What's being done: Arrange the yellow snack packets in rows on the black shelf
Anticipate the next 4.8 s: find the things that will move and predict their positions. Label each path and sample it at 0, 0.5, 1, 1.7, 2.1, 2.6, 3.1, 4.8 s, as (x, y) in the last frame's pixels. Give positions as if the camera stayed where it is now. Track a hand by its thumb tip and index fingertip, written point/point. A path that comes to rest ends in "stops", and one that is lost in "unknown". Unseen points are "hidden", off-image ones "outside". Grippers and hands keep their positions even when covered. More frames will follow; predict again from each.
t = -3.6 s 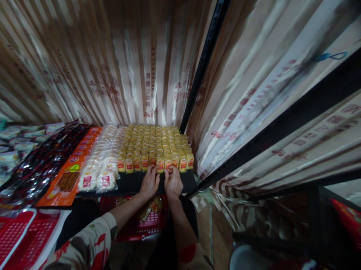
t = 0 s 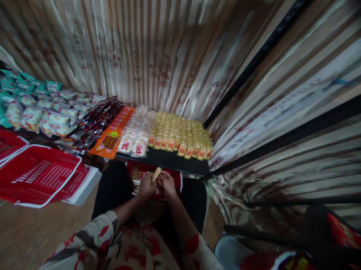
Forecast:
yellow snack packet: (156, 175) (157, 174) (166, 165) (174, 152) (176, 151) stops
left hand: (154, 182)/(155, 177) (154, 176)/(156, 175) (162, 172)/(165, 167) (172, 154)/(171, 153) (174, 153)/(172, 149) stops
right hand: (160, 174)/(160, 172) (161, 174)/(164, 172) (166, 170)/(168, 166) (182, 159)/(180, 152) stops

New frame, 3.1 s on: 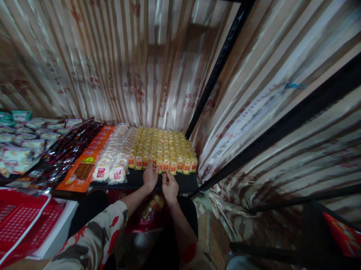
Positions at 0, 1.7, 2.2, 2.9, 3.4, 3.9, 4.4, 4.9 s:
yellow snack packet: hidden hidden hidden (136, 201) (142, 185) (150, 168) (152, 167) (152, 166)

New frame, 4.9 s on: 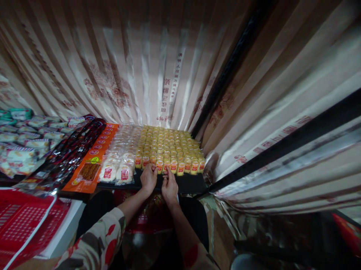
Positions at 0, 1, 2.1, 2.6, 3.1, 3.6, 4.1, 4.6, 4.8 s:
yellow snack packet: hidden hidden hidden hidden (145, 206) (141, 204) (144, 187) (149, 167) (151, 166)
left hand: (156, 168)/(156, 168) (152, 187)/(155, 185) unknown
right hand: (167, 179)/(167, 167) (162, 189)/(156, 185) unknown

